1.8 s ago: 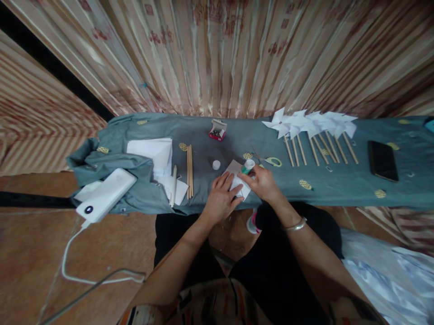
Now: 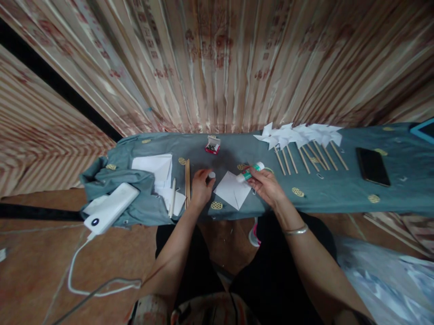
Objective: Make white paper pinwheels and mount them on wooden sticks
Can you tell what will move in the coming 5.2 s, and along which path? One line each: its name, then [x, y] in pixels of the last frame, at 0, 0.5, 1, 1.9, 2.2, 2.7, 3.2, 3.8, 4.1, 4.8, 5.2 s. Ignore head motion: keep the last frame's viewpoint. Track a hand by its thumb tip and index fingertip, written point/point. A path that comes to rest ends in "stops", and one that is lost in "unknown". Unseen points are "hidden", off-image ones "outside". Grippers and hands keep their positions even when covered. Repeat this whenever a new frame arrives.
green and white glue stick: [252, 172] [241, 174] [241, 176] [233, 179] [223, 181] [202, 168] stops
white glue stick cap: [212, 176] [218, 177] [220, 178] [218, 182] [209, 185] [194, 174] stops
left hand: [213, 178]/[213, 170] [221, 181]/[218, 175] [223, 181]/[220, 175] [224, 186]/[219, 177] [218, 188]/[213, 180] [199, 173]/[197, 171] [229, 208]/[234, 199] [229, 202]/[231, 200] [229, 201]/[232, 200] [231, 201]/[234, 198] [230, 200]/[235, 197]
right hand: [249, 169]/[247, 170] [241, 175]/[241, 171] [240, 177]/[242, 173] [232, 179]/[234, 179] [220, 180]/[223, 181] [243, 175]/[246, 162] [246, 193]/[238, 187] [239, 210]/[236, 196] [236, 201]/[236, 194] [235, 195]/[235, 197] [235, 195]/[236, 197]

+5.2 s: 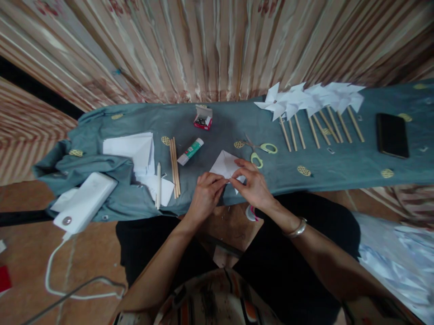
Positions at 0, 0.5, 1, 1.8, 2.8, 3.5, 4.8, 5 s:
left hand: [226, 185]/[231, 181] [226, 184]/[230, 180] [226, 184]/[230, 179] [226, 184]/[229, 179] [215, 180]/[220, 176] [214, 179]/[219, 173] [225, 193]/[228, 189] [228, 193]/[233, 186]
right hand: [231, 179]/[232, 181] [230, 178]/[232, 180] [234, 176]/[231, 175] [236, 177]/[228, 173] [245, 179]/[236, 174] [243, 181]/[236, 178] [235, 184]/[235, 184] [234, 183]/[234, 185]

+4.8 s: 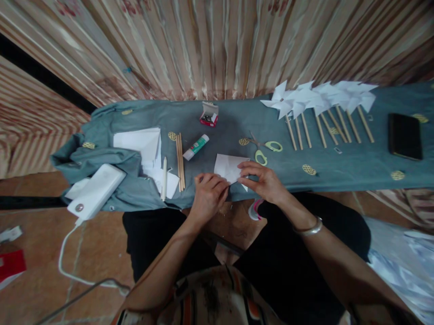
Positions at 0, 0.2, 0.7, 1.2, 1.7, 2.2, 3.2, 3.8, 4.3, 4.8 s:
right hand: [238, 179]/[239, 180] [237, 178]/[237, 181] [235, 178]/[237, 180] [235, 178]/[237, 180] [236, 177]/[236, 180] [234, 178]/[228, 175] [245, 168]/[239, 159] [247, 174]/[241, 170] [248, 185]/[240, 176] [239, 175]/[236, 176]

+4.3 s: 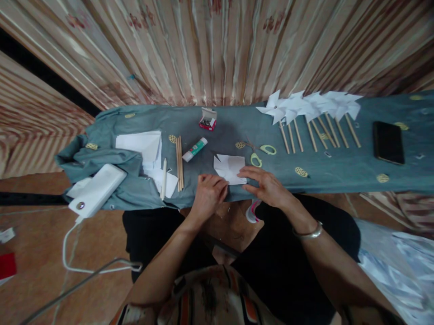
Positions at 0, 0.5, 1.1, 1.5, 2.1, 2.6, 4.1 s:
right hand: [244, 186]/[236, 177] [236, 176]/[233, 177] [235, 176]/[234, 178] [234, 177]/[234, 177] [234, 176]/[232, 177] [234, 179]/[226, 178] [243, 173]/[239, 166]

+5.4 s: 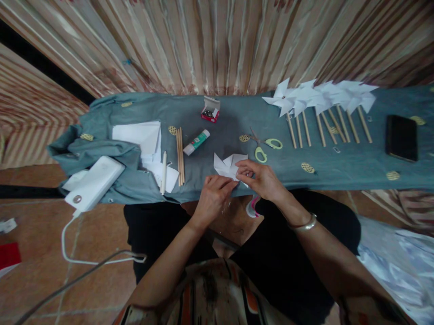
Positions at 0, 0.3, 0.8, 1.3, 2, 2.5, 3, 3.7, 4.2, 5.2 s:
left hand: [233, 188]/[238, 184] [232, 188]/[237, 184] [232, 188]/[235, 183] [231, 187]/[235, 182] [231, 186]/[235, 182] [231, 187]/[235, 183] [231, 186]/[233, 182] [230, 186]/[231, 186] [230, 186]/[232, 183] [229, 179]/[232, 174]
right hand: [238, 176]/[233, 168] [235, 174]/[231, 166] [233, 173]/[228, 164] [233, 172]/[228, 163] [234, 172]/[227, 164] [233, 178]/[225, 170] [237, 175]/[227, 166] [231, 184]/[222, 171] [241, 176]/[231, 165] [250, 167]/[248, 157]

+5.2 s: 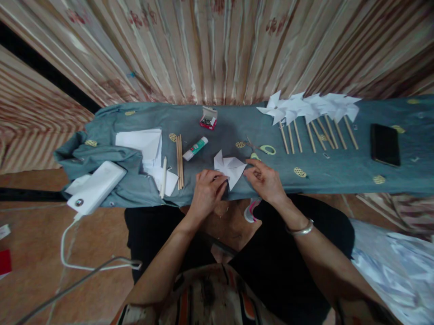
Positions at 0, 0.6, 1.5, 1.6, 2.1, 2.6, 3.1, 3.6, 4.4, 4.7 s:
white pinwheel paper: [228, 171] [224, 167] [219, 187] [218, 190] [217, 193] [225, 180] [229, 181] stops
left hand: [226, 183]/[229, 178] [236, 186]/[237, 181] [202, 185]/[212, 193] [206, 184]/[211, 190] [219, 195]/[219, 196] [229, 182]/[227, 184] [234, 183]/[230, 182] stops
right hand: [246, 172]/[244, 162] [248, 165]/[240, 155] [238, 199]/[232, 197] [237, 202]/[231, 202] [236, 203]/[227, 203] [241, 190]/[238, 189] [238, 185]/[235, 185] stops

